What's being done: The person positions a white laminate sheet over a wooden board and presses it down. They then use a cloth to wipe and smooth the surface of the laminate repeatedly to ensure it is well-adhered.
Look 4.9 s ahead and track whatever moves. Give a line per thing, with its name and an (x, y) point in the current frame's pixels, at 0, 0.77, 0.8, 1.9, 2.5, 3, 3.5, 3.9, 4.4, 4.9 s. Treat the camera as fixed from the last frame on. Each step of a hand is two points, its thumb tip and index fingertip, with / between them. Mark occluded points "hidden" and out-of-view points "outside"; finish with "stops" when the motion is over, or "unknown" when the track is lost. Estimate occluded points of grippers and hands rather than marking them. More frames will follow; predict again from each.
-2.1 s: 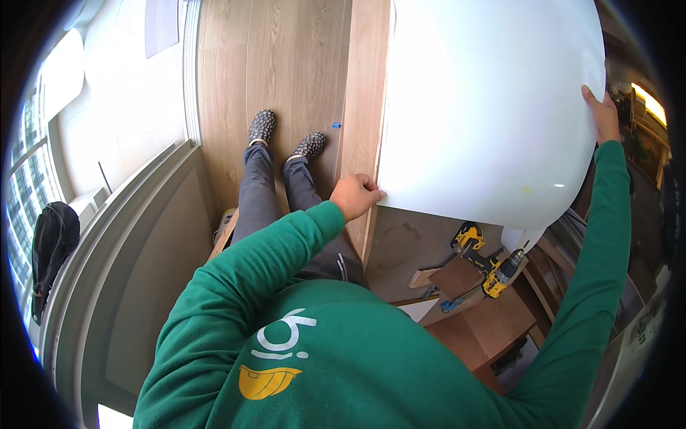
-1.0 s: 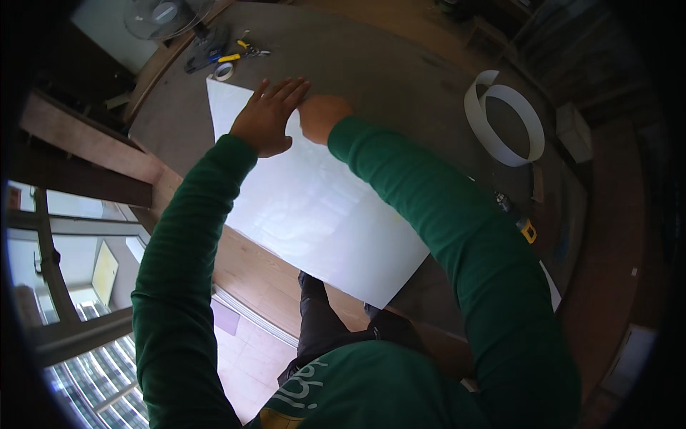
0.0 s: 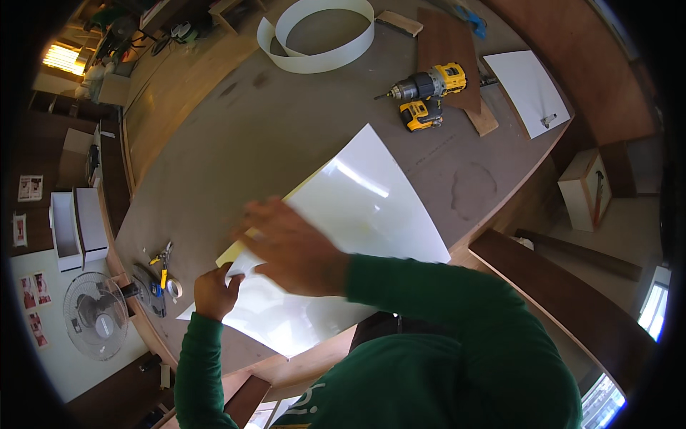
white laminate sheet: (332, 231) (334, 230) (333, 230) (343, 223) (321, 238) (315, 243) (326, 238) (335, 239) stops
left hand: (238, 276)/(232, 270) (234, 272)/(228, 263) (234, 271)/(228, 261) (316, 192)/(307, 172) (237, 254)/(223, 241) (216, 274)/(203, 255) (220, 270)/(201, 260) (225, 269)/(206, 261) (227, 267)/(209, 260) (229, 267)/(211, 257)
right hand: (266, 263)/(246, 228) (387, 213)/(401, 187) (387, 211)/(401, 187) (382, 201)/(392, 187) (388, 199)/(400, 188) (388, 196)/(398, 185) (392, 195)/(396, 186) (389, 194)/(392, 188) (390, 193)/(399, 189) (389, 193)/(398, 190)

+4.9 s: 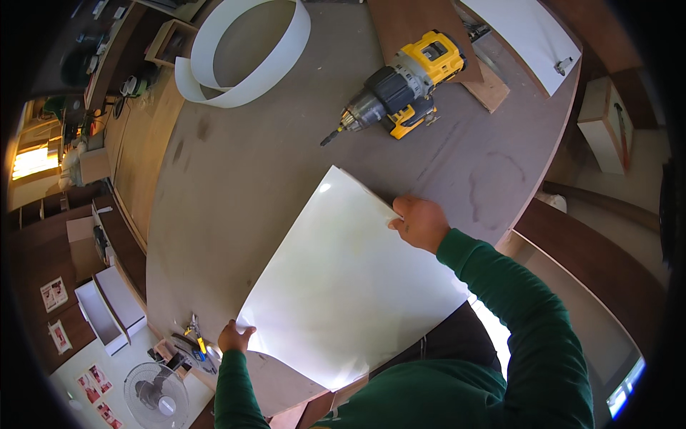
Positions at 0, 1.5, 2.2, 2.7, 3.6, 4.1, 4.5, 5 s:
left hand: (254, 329)/(235, 324) (257, 326)/(237, 319) (254, 324)/(234, 316) (253, 323)/(235, 314) (258, 322)/(239, 314) (259, 320)/(244, 309) stops
right hand: (393, 223)/(402, 215) (393, 225)/(407, 217) (406, 299)/(411, 267) (423, 287)/(428, 256) (409, 213)/(410, 211) (354, 200)/(341, 174) (328, 254)/(313, 226) (330, 249)/(313, 223)

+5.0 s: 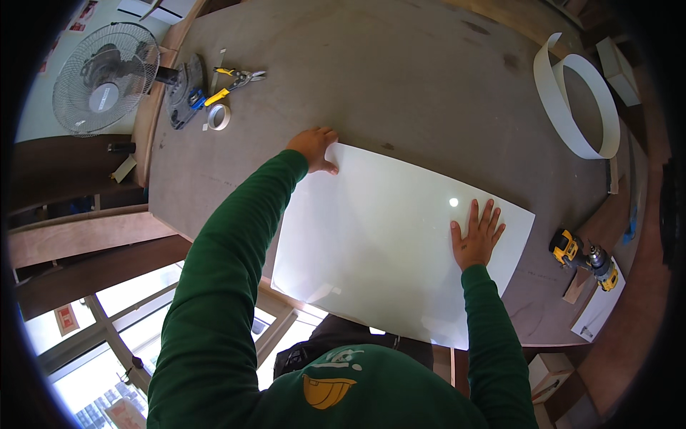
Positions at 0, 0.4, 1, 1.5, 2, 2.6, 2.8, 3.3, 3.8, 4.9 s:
white laminate sheet: (391, 245) (391, 242) (391, 240) (380, 238) (405, 234) stops
left hand: (332, 171)/(333, 143) (331, 170)/(332, 142) (322, 157)/(307, 155) (295, 258)/(285, 256) (309, 279)/(296, 253) (351, 244)/(339, 214) (346, 244)/(333, 214) (342, 243)/(329, 213) (344, 238)/(331, 208) (515, 379)/(532, 363)

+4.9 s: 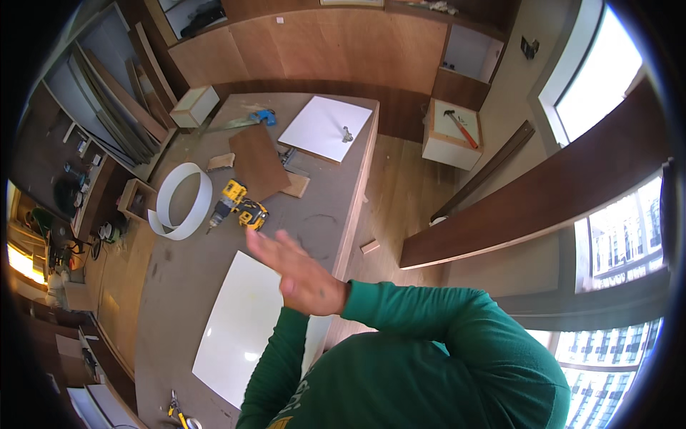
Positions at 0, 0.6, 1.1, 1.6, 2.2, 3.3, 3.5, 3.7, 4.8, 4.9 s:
crumpled white cloth: (439, 6) (439, 6) (439, 6) hidden hidden (307, 330) (304, 352) (294, 376) (302, 356) (307, 333)
left hand: (290, 271)/(296, 246) (334, 269)/(347, 283) (343, 216)/(347, 220) (349, 195)/(340, 205) (376, 165)/(360, 165) (332, 306)/(334, 312) (335, 304)/(335, 311) stops
right hand: (285, 277)/(262, 245) (438, 250)/(435, 250) (444, 59)/(441, 55) (415, 23)/(417, 22) (386, 17)/(386, 17) (326, 315)/(312, 325) (319, 332)/(308, 343) (305, 356)/(292, 366) (314, 334)/(303, 346) (322, 314)/(311, 326)

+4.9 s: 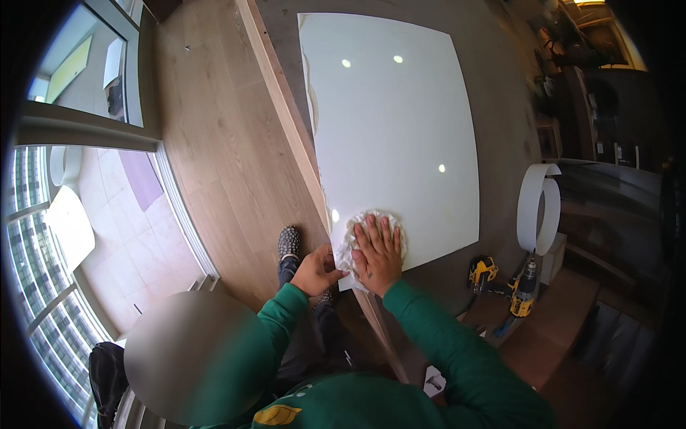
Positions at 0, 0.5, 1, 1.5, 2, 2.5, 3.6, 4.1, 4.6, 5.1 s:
crumpled white cloth: (372, 246) (393, 270) (423, 147) (421, 176) (459, 165) (458, 121) hidden hidden hidden hidden
left hand: (344, 273)/(339, 253) (358, 138)/(350, 110) (364, 147)/(356, 117) (358, 141)/(350, 111) (360, 147)/(352, 117) (365, 149)/(355, 118) (353, 280)/(339, 270) (351, 275)/(338, 270) (360, 280)/(345, 274) (347, 269)/(336, 273)
right hand: (354, 250)/(356, 223) (343, 265)/(359, 236) (381, 151)/(391, 128) (362, 187)/(376, 163) (407, 168)/(419, 149) (433, 111)/(445, 99) unknown

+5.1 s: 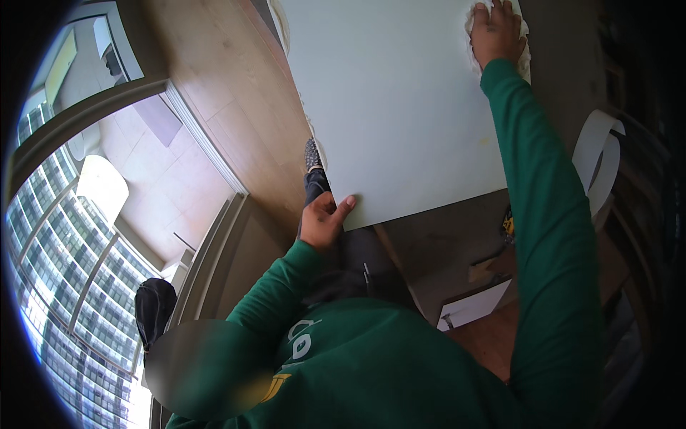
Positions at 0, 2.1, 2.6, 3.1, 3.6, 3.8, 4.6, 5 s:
left hand: (356, 201)/(346, 203) outside outside outside outside outside outside outside

